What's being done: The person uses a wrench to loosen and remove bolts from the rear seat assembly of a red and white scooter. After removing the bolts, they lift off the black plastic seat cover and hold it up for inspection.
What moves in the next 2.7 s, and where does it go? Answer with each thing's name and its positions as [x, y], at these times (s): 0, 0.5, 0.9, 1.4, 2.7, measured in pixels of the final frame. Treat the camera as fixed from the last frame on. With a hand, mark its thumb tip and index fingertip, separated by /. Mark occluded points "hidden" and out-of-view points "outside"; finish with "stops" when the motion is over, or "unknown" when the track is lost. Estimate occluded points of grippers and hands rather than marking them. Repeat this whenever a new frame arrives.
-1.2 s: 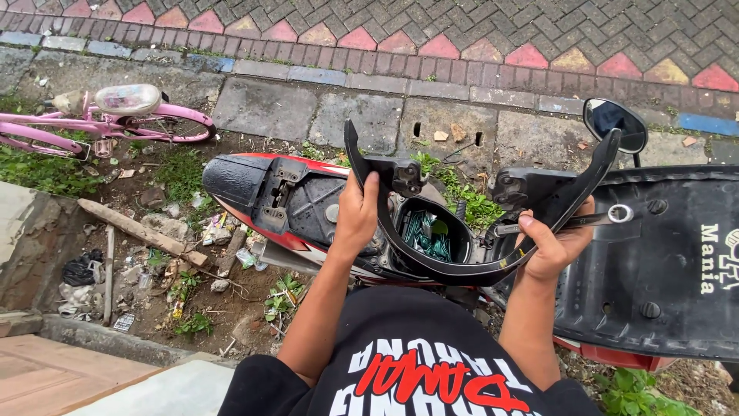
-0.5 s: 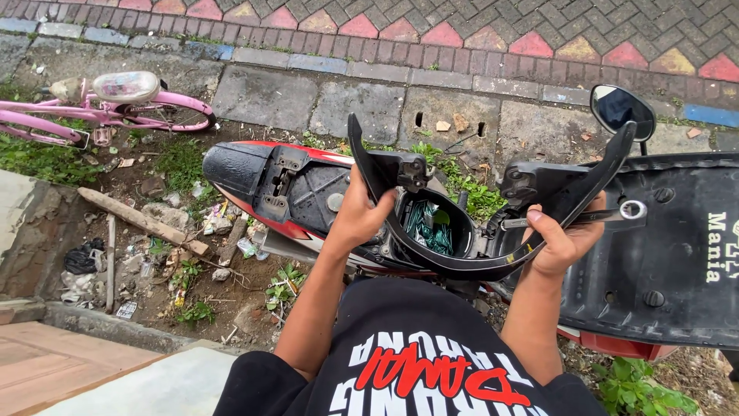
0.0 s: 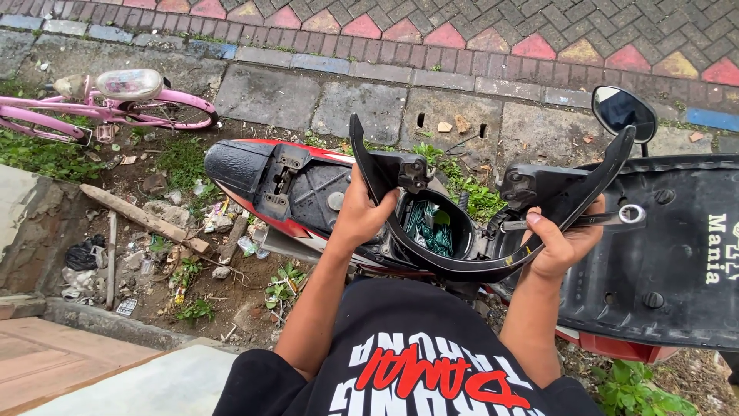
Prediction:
metal wrench: [581, 221] [571, 217] [564, 214] stops
left hand: [395, 191]/[383, 166] [369, 157]/[377, 178] [378, 163]/[372, 186] [355, 162]/[362, 155] [388, 184]/[363, 150]
right hand: [535, 213]/[568, 205] [524, 210]/[560, 195] [519, 209]/[551, 196] [511, 204]/[549, 189] [510, 207]/[542, 194]

